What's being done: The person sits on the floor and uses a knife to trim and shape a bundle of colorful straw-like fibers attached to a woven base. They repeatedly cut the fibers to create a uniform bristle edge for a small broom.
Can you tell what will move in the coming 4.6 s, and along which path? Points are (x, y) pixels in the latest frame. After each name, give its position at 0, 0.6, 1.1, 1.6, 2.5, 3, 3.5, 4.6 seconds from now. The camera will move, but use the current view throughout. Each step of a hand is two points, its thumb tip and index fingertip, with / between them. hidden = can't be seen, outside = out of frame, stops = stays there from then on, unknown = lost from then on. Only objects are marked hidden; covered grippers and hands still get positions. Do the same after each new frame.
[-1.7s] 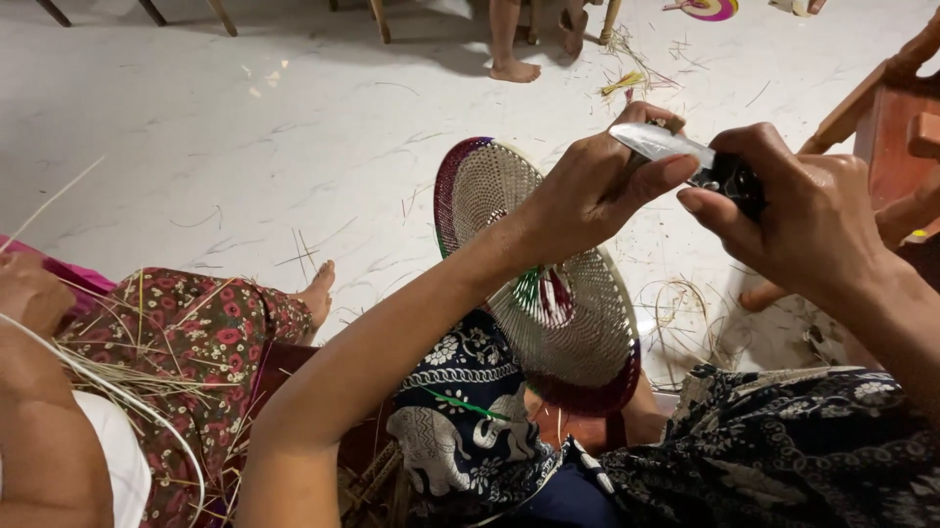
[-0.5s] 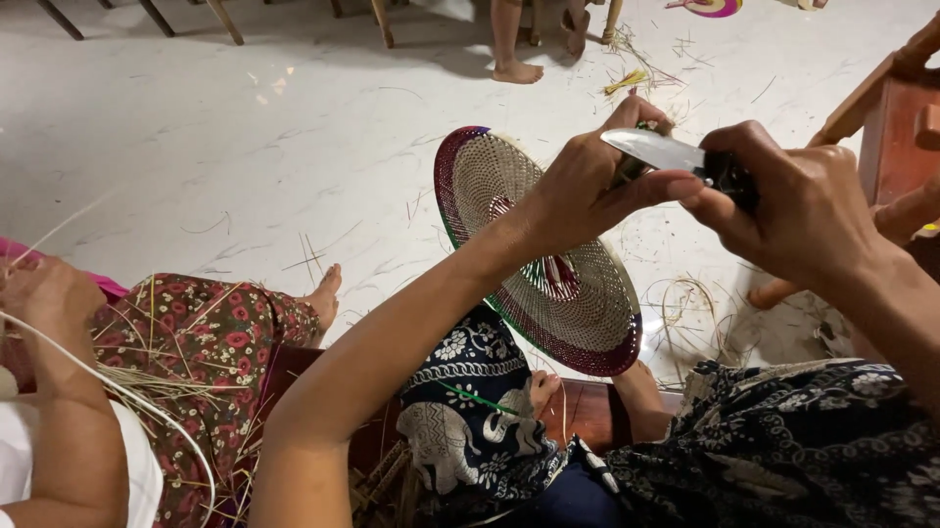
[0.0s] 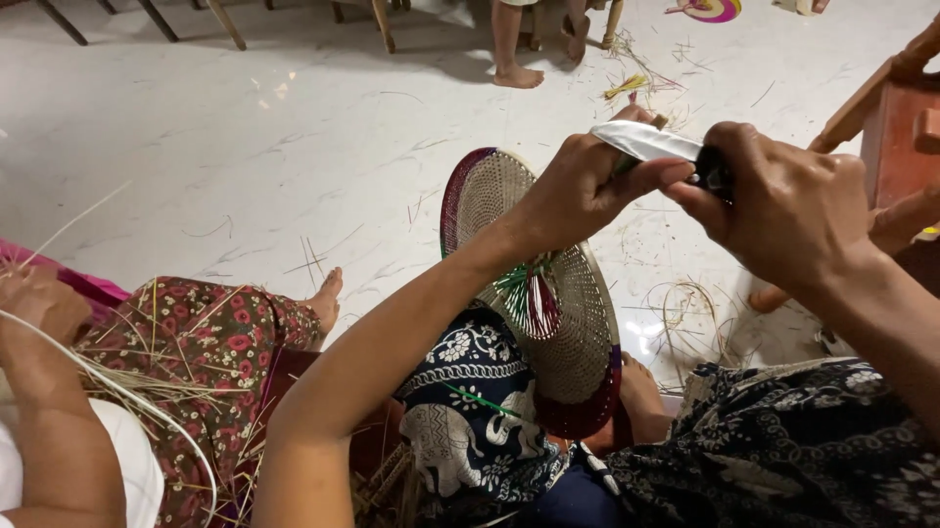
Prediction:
black-handled knife: (677, 150) (674, 128) (679, 153) (679, 160) (682, 128) hidden hidden (682, 174)
round woven straw fan with maroon rim and green fiber handle: (538, 286) (545, 279) (566, 268) (573, 260) (544, 289) (546, 286) (569, 242) (577, 279)
left hand: (680, 170)/(646, 186) (672, 149)/(628, 172) (678, 176)/(650, 191) (683, 193)/(660, 187) (678, 157)/(673, 162) (662, 152)/(641, 162) (639, 182)/(619, 166) (629, 182)/(650, 163)
right hand: (672, 189)/(716, 135) (670, 173)/(717, 126) (679, 188)/(708, 141) (674, 202)/(708, 141) (670, 162)/(736, 121) unknown

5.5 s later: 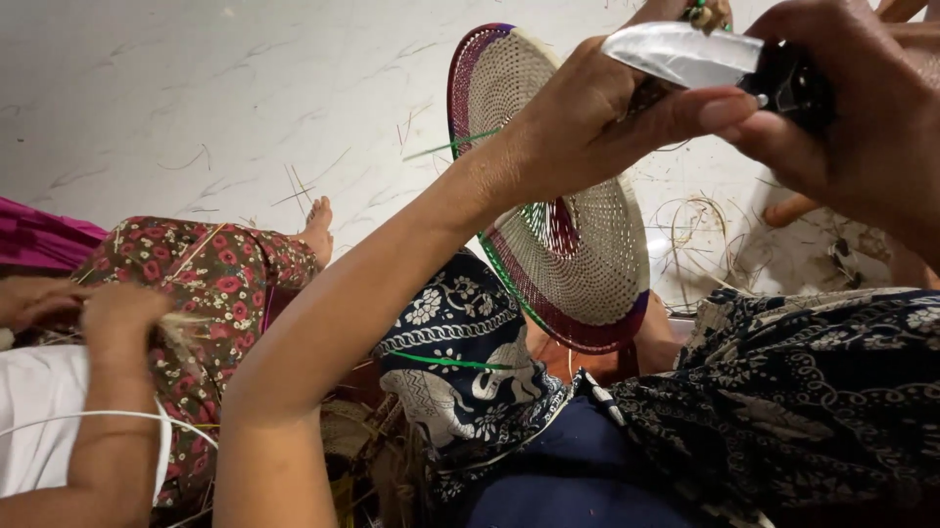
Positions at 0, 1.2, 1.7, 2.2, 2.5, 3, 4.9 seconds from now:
black-handled knife: (727, 62) (726, 37) (737, 20) (851, 19) (743, 57) (735, 86) (823, 25)
round woven straw fan with maroon rim and green fiber handle: (555, 217) (541, 234) (537, 234) (536, 213) (538, 212) (539, 214) hidden
left hand: (734, 109)/(718, 98) (741, 80)/(644, 116) (719, 41)/(704, 77) (721, 95)/(633, 74) (746, 143)/(730, 67) (753, 148)/(704, 104) unknown
right hand: (730, 116)/(757, 39) (710, 81)/(782, 10) (702, 52)/outside (794, 37)/outside (744, 108)/(756, 29) (737, 148)/(762, 55) (751, 50)/(827, 43)

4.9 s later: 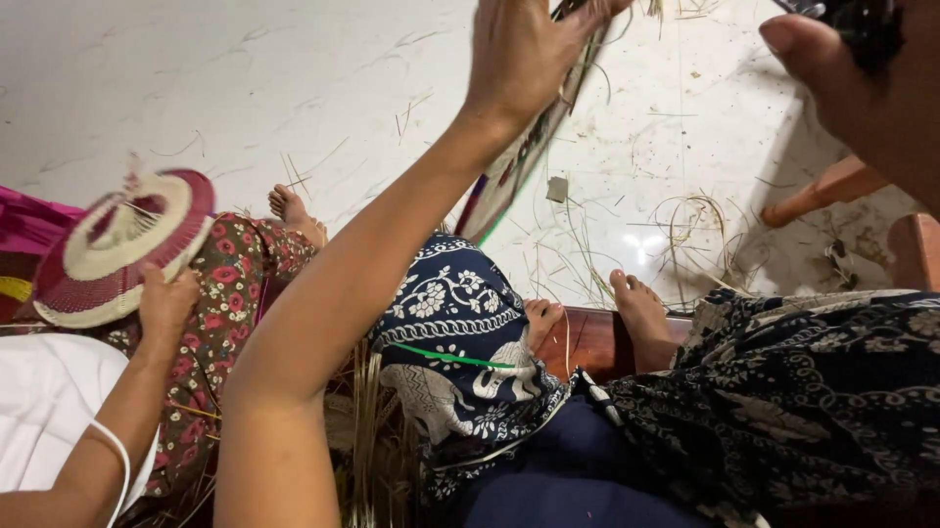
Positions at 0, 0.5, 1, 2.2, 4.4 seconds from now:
black-handled knife: (837, 15) outside outside (756, 36) (793, 6)
round woven straw fan with maroon rim and green fiber handle: hidden (590, 180) (586, 170) (551, 184) (548, 176)

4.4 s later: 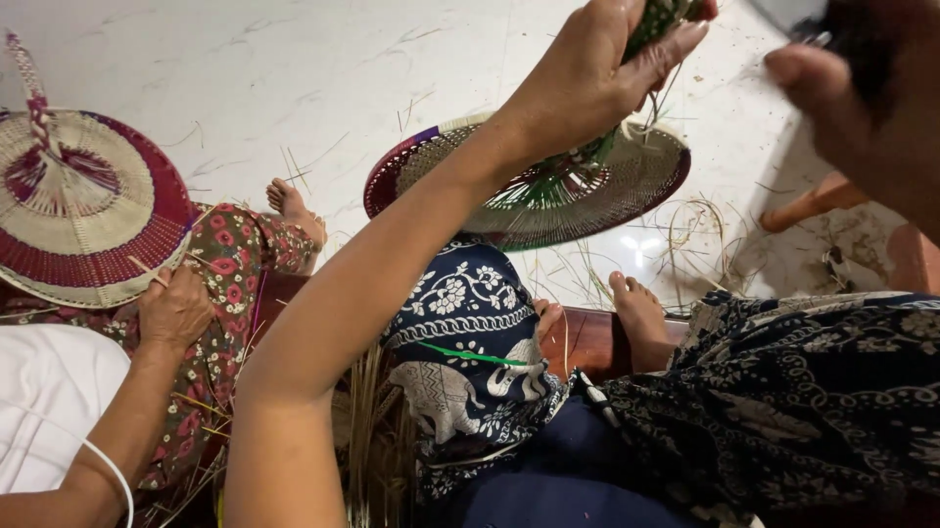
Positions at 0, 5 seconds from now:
black-handled knife: (805, 18) (905, 21)
round woven straw fan with maroon rim and green fiber handle: (555, 179) (565, 157)
left hand: (706, 34)/(711, 29) outside
right hand: (771, 38)/(800, 19) (824, 32)/(855, 8)

